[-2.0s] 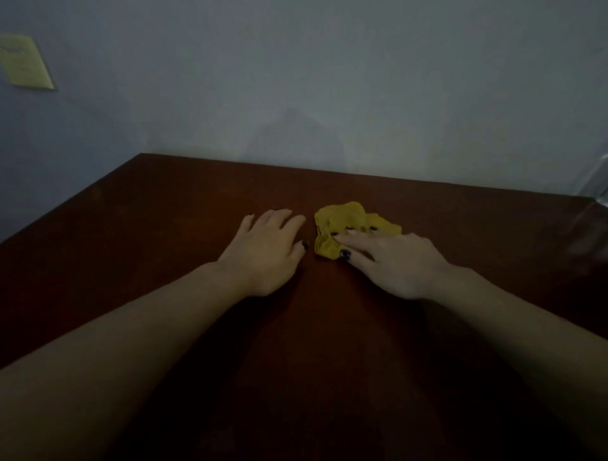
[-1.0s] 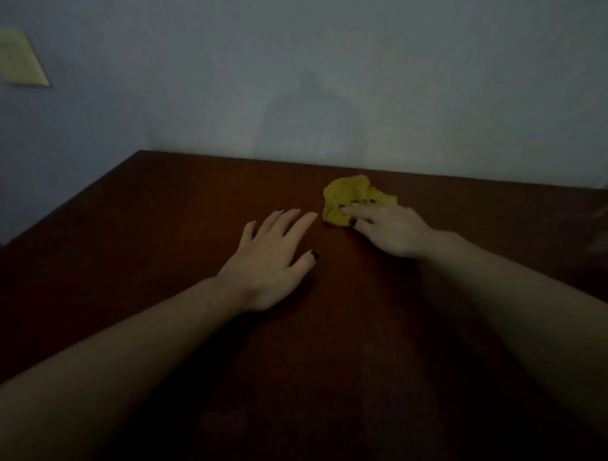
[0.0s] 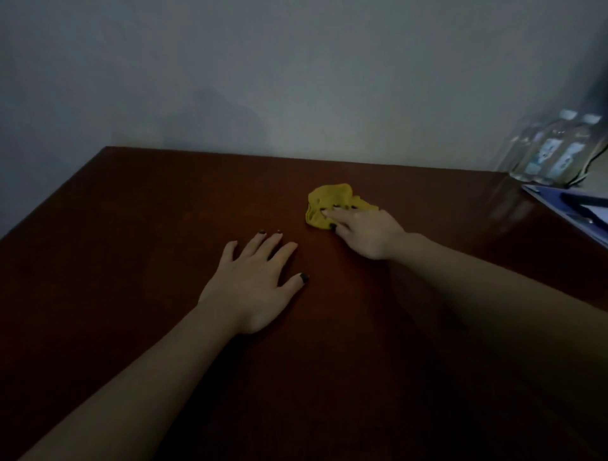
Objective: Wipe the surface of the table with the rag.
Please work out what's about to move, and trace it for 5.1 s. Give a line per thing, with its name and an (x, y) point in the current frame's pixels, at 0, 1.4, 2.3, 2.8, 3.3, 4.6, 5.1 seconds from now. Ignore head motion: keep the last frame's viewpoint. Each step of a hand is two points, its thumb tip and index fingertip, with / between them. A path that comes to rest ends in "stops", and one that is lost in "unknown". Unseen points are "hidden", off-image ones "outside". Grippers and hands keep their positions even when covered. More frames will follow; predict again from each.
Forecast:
yellow cleaning rag: (334, 204) (357, 223) (358, 283) (380, 390) (399, 351) (249, 226) (231, 255)
left hand: (306, 269)/(298, 235) (304, 267)/(298, 237) (304, 273)/(297, 238) (305, 275)/(296, 239) (306, 275)/(297, 240) (192, 238)/(188, 217) (190, 238)/(191, 217)
right hand: (334, 224)/(322, 208) (356, 245)/(342, 228) (376, 309)/(345, 292) (428, 433)/(389, 405) (448, 388)/(415, 369) (269, 237)/(242, 230) (252, 273)/(218, 266)

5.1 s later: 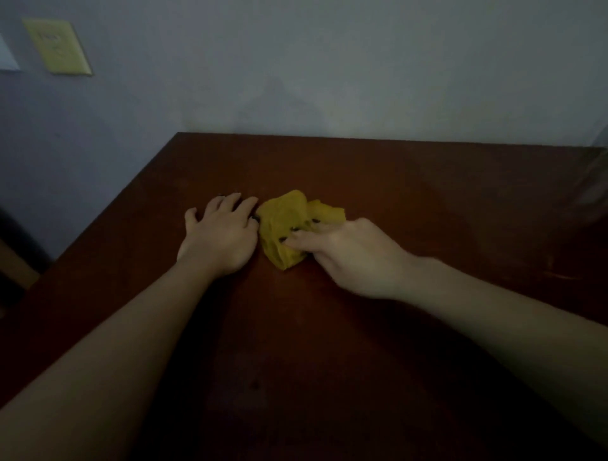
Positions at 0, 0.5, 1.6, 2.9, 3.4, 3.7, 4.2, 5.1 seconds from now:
yellow cleaning rag: (295, 225) (282, 289) (405, 297) (496, 289) (471, 206) (467, 186) (489, 285) (438, 186)
left hand: (255, 211)/(254, 192) (256, 217)/(254, 195) (339, 227)/(359, 200) (402, 238)/(386, 205) stops
right hand: (315, 243)/(281, 236) (331, 284)/(290, 284) (453, 331)/(403, 311) (545, 341)/(489, 306) (499, 221)/(468, 210) (485, 204)/(455, 190) (551, 325)/(495, 302) (455, 200)/(431, 189)

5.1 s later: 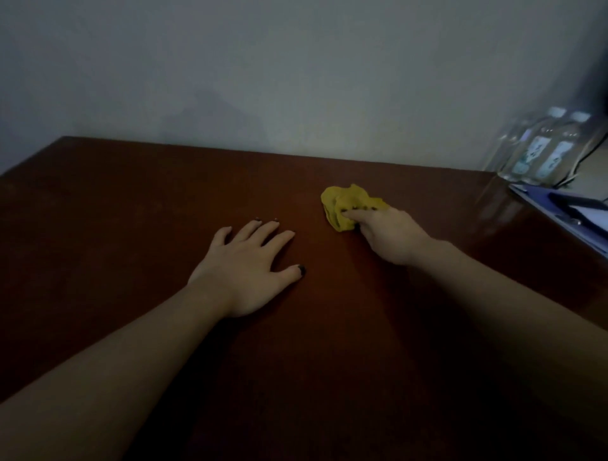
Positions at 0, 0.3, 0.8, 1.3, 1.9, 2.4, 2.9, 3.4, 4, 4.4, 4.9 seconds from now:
yellow cleaning rag: (349, 205) (346, 277) (364, 283) (362, 285) (368, 274) (345, 271) (348, 269) (354, 258) (396, 232) (398, 253) (396, 256)
left hand: (305, 261)/(296, 223) (304, 262)/(295, 225) (304, 261)/(296, 224) (305, 261)/(295, 224) (304, 261)/(294, 223) (303, 261)/(294, 223) (303, 260)/(295, 223) (303, 262)/(294, 223) (305, 261)/(296, 223) (305, 260)/(300, 223) (386, 340)/(385, 330)
right hand: (363, 220)/(343, 209) (374, 313)/(341, 292) (352, 243)/(339, 242) (347, 240)/(324, 226) (374, 244)/(364, 240) (338, 233)/(320, 204) (370, 240)/(378, 234) (377, 221)/(378, 214) (435, 131)/(446, 118) (410, 218)/(404, 203) (423, 289)/(399, 259)

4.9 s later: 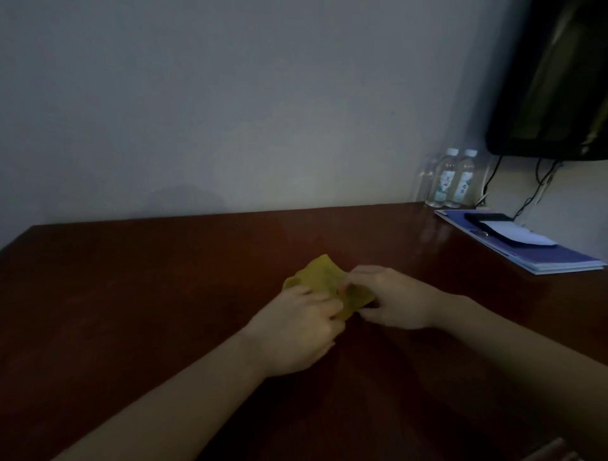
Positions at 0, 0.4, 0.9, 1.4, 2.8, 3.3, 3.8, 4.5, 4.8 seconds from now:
yellow cleaning rag: (329, 286) (337, 284) (319, 278) (324, 274) (336, 310) (322, 256) (314, 225) (294, 254) (286, 218)
left hand: (328, 356)/(327, 348) (334, 288)/(334, 290) (316, 203)/(315, 206) (324, 267)/(318, 244) (314, 284)/(319, 264) (250, 276)/(247, 254) (252, 278)/(245, 254) (252, 269)/(245, 250) (248, 266)/(243, 244)
right hand: (356, 309)/(334, 288) (359, 283)/(348, 277) (336, 278)/(342, 249) (329, 210)/(335, 215) (354, 287)/(348, 250) (312, 271)/(302, 256) (304, 233)/(301, 224) (296, 268)/(276, 255) (281, 224)/(274, 218)

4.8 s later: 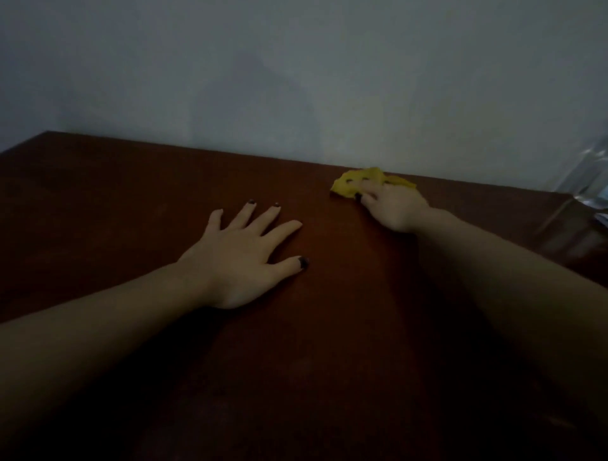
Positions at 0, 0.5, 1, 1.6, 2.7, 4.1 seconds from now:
yellow cleaning rag: (369, 183) (333, 171) (365, 260) (399, 183) (442, 398) outside
left hand: (307, 256)/(303, 214) (306, 254)/(304, 214) (306, 255)/(304, 216) (315, 250)/(308, 209) (326, 324)/(318, 265) outside/(425, 350)
right hand: (360, 192)/(350, 179) (322, 179)/(311, 168) (363, 290)/(330, 258) (393, 191)/(384, 181) (491, 451)/(424, 398) outside

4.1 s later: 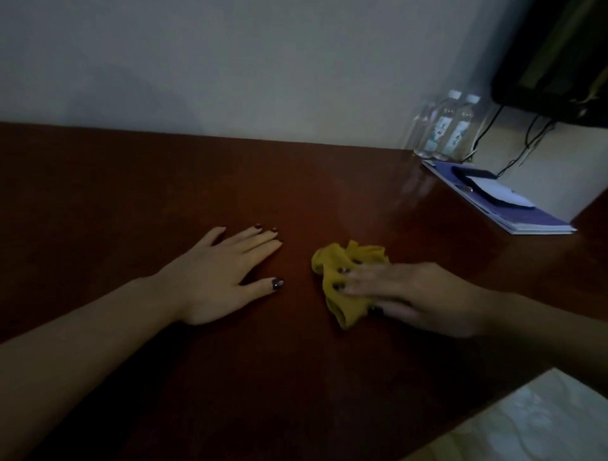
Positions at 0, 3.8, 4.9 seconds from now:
yellow cleaning rag: (348, 278) (221, 352) (177, 212)
left hand: (281, 279)/(287, 233) (130, 307)/(147, 255) (118, 290)/(103, 234)
right hand: (375, 305)/(340, 286) (237, 383)/(207, 354) (181, 228)/(157, 215)

